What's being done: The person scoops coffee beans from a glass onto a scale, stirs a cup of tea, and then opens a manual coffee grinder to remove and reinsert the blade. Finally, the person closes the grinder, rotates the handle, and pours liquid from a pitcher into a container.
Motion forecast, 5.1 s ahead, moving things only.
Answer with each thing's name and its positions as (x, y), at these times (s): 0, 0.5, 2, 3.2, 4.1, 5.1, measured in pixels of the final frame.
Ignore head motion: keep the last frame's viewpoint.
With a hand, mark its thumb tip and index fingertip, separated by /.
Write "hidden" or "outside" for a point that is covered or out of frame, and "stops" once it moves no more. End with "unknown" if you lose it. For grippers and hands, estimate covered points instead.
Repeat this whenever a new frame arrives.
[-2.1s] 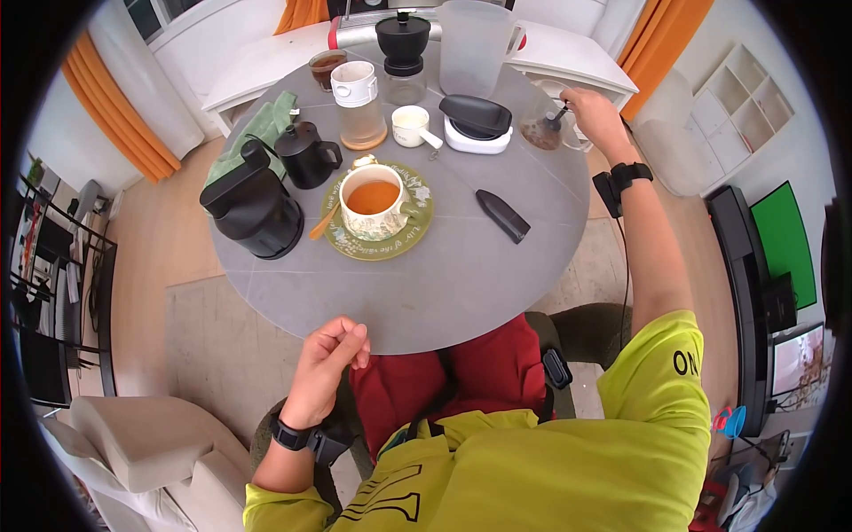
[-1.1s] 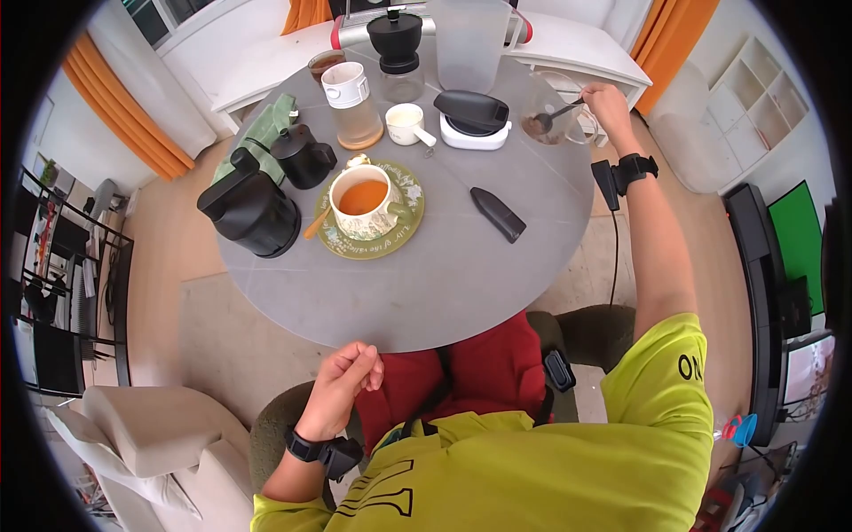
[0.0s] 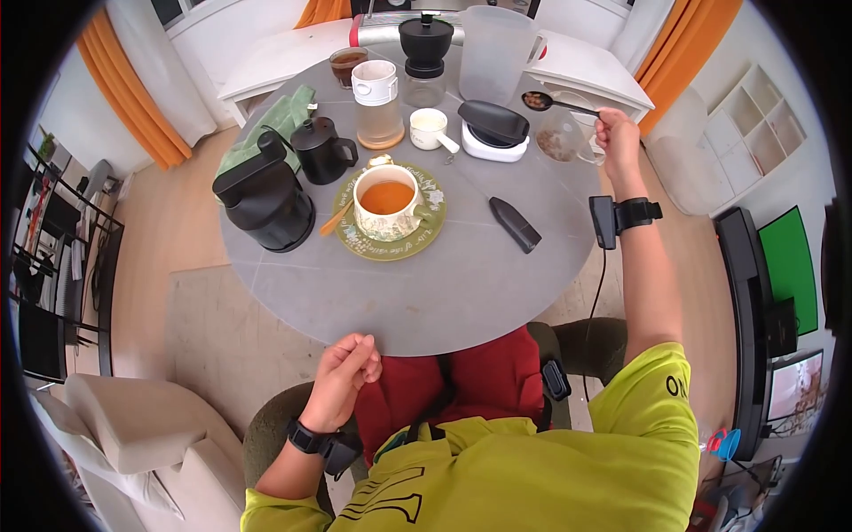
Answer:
black measuring spoon: (560, 105) (520, 109) (571, 127) stops
left hand: (366, 338)/(371, 358) (365, 338)/(375, 354) (375, 343)/(381, 359) (360, 334)/(374, 342) (312, 320)/(325, 312) (311, 316)/(330, 312)
right hand: (603, 112)/(597, 109) (548, 107)/(548, 103) (499, 142)/(511, 100) (582, 197)/(571, 207) (575, 193)/(564, 202) outside/(405, 529)

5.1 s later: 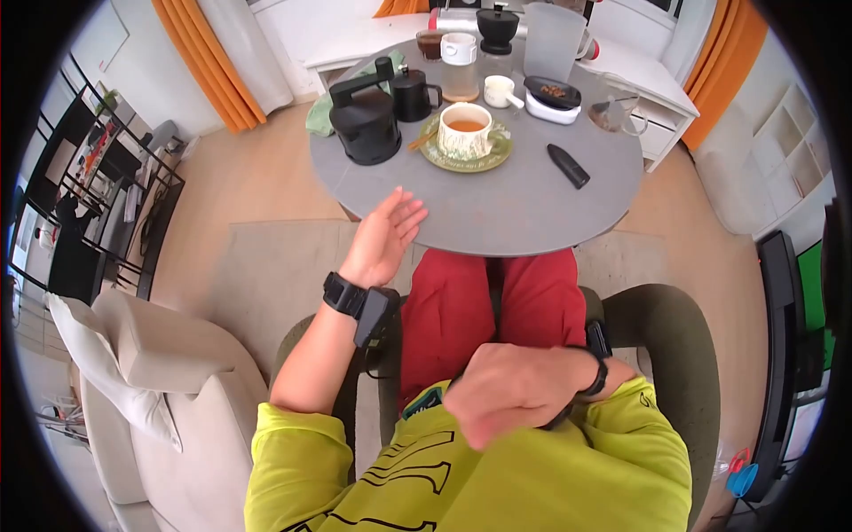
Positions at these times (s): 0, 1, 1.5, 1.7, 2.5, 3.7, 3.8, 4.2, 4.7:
black oval bean dish: (552, 92) (552, 92) (552, 92) (552, 92) (548, 90) (569, 10) (562, 32) (551, 86) (553, 93)
left hand: (398, 188)/(411, 198) (408, 192)/(421, 204) (410, 198)/(420, 204) (408, 197)/(416, 204) (407, 201)/(413, 205) stops
right hand: (474, 362)/(464, 362) (588, 190)/(601, 174) (607, 141)/(580, 108) (590, 109)/(584, 94) (558, 105)/(553, 75) (576, 23)/outside (569, 40)/(571, 16) (556, 97)/(559, 70) (588, 66)/(592, 55)

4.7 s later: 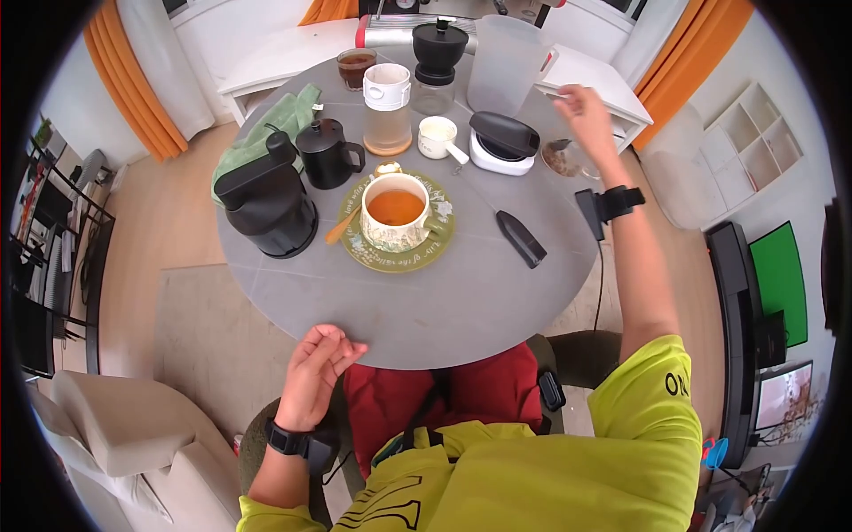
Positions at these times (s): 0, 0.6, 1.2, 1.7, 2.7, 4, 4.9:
black measuring spoon: (564, 142) (584, 140) (572, 139) (583, 138) (547, 123) (603, 123) (584, 139)
right hand: (554, 107)/(560, 91) (597, 132)/(603, 134) (595, 126)/(596, 125) (616, 138)/(615, 144) (584, 117)/(584, 120) (635, 124)/(632, 127) (609, 128)/(608, 127)

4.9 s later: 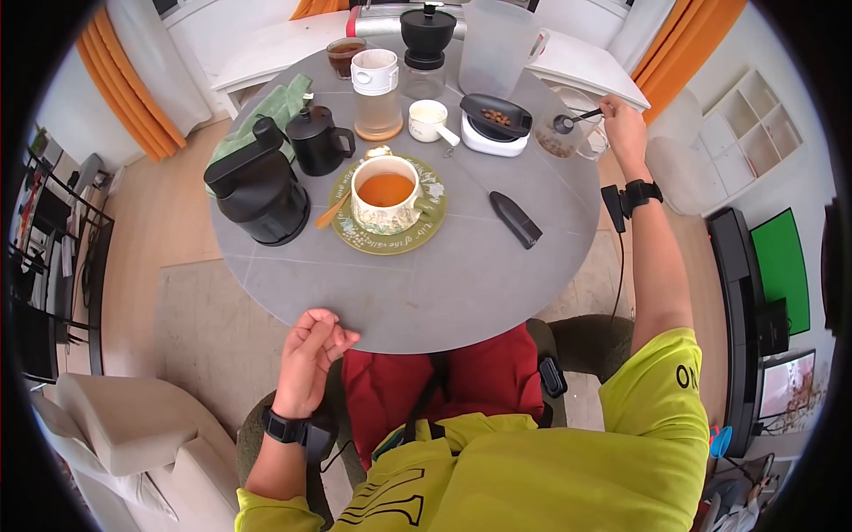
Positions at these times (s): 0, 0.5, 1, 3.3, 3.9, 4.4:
black measuring spoon: (578, 118) (567, 128) (582, 114) (576, 127) (559, 110) (559, 110)
right hand: (603, 107)/(602, 106) (595, 111)/(594, 111) (618, 119)/(619, 127) (599, 109)/(594, 115) (596, 164)/(578, 177) (569, 159)/(559, 171)

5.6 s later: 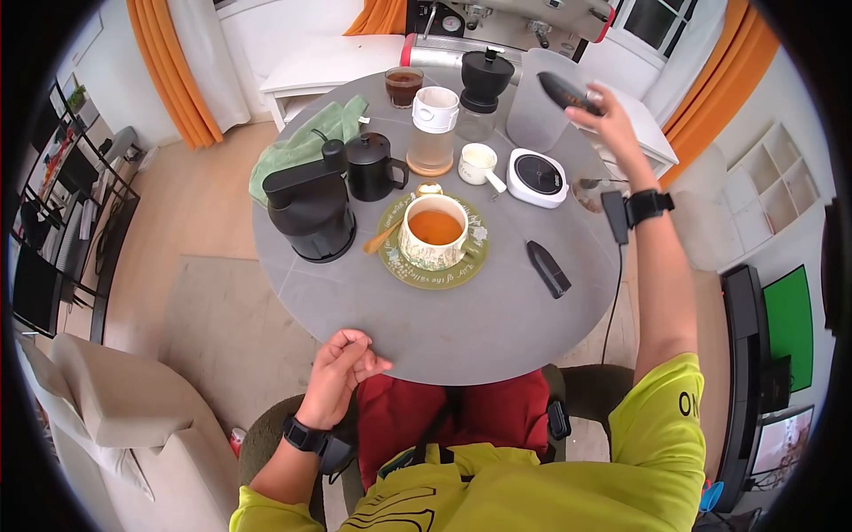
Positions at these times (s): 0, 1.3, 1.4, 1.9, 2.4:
black measuring spoon: (600, 181) (600, 181) (600, 181) (600, 181) (618, 189)
black oval bean dish: (568, 94) (546, 160) (544, 162) (540, 168) (540, 168)
right hand: (568, 112)/(587, 87) (551, 180)/(570, 142) (547, 184)/(566, 145) (585, 157)/(599, 132) (622, 173)/(629, 178)

